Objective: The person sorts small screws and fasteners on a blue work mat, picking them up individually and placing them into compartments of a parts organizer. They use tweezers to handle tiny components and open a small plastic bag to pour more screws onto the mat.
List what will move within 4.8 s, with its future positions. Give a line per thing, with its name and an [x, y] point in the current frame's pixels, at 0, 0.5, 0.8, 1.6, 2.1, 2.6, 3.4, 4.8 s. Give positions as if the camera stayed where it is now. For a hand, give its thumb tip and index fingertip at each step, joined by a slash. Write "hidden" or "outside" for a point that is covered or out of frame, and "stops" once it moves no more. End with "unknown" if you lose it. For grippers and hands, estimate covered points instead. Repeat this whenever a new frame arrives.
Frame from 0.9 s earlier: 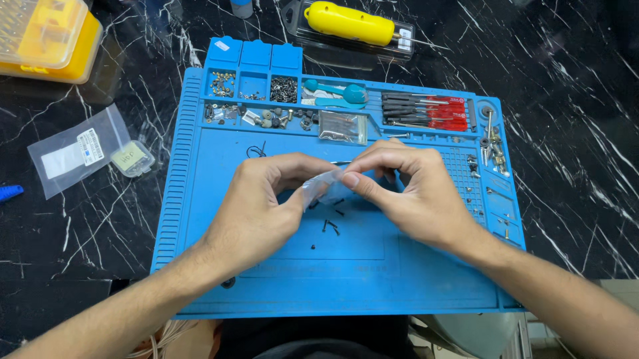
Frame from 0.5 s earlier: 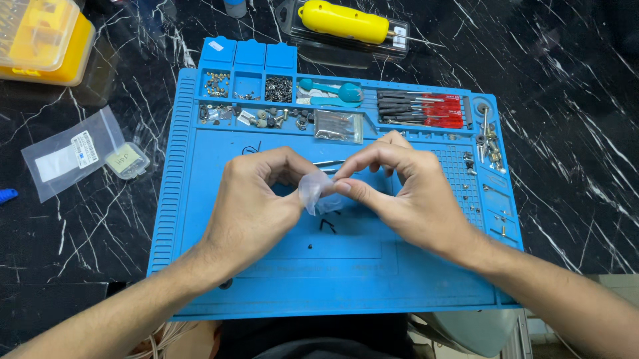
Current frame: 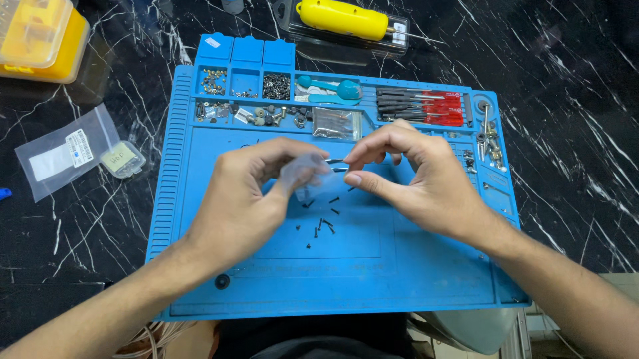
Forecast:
small clear plastic bag: [305, 177] [220, 177] [259, 197] [314, 196] [247, 198] [174, 239] [56, 149] outside
left hand: [314, 161]/[328, 158] [258, 160]/[254, 149] [296, 170]/[288, 158] [329, 168]/[336, 147] [257, 145]/[273, 139] [261, 188]/[250, 151] [104, 144]/[92, 129] [319, 186]/[317, 193]
right hand: [347, 179]/[349, 160] [340, 174]/[334, 159] [327, 168]/[318, 160] [346, 183]/[348, 171] [314, 149]/[316, 143] [276, 170]/[283, 173] [319, 174]/[304, 150] [373, 141]/[371, 133]

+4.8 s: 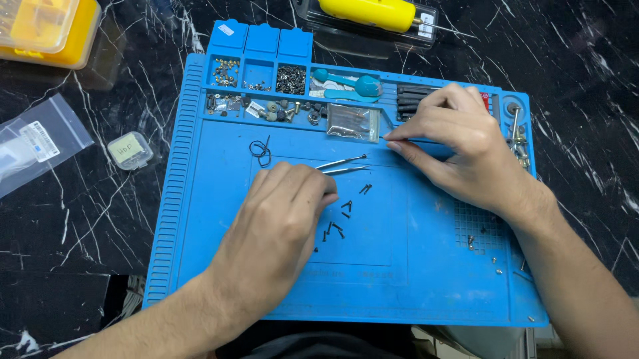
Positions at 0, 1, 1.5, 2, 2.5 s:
left hand: [330, 193]/[328, 199] [294, 138]/[313, 152] [279, 99]/[288, 93] [298, 73]/[292, 45] [327, 166]/[327, 159]
right hand: [390, 146]/[388, 137] [389, 154]/[386, 145] [388, 153]/[386, 143] [381, 165]/[378, 154] [375, 165]/[367, 148]

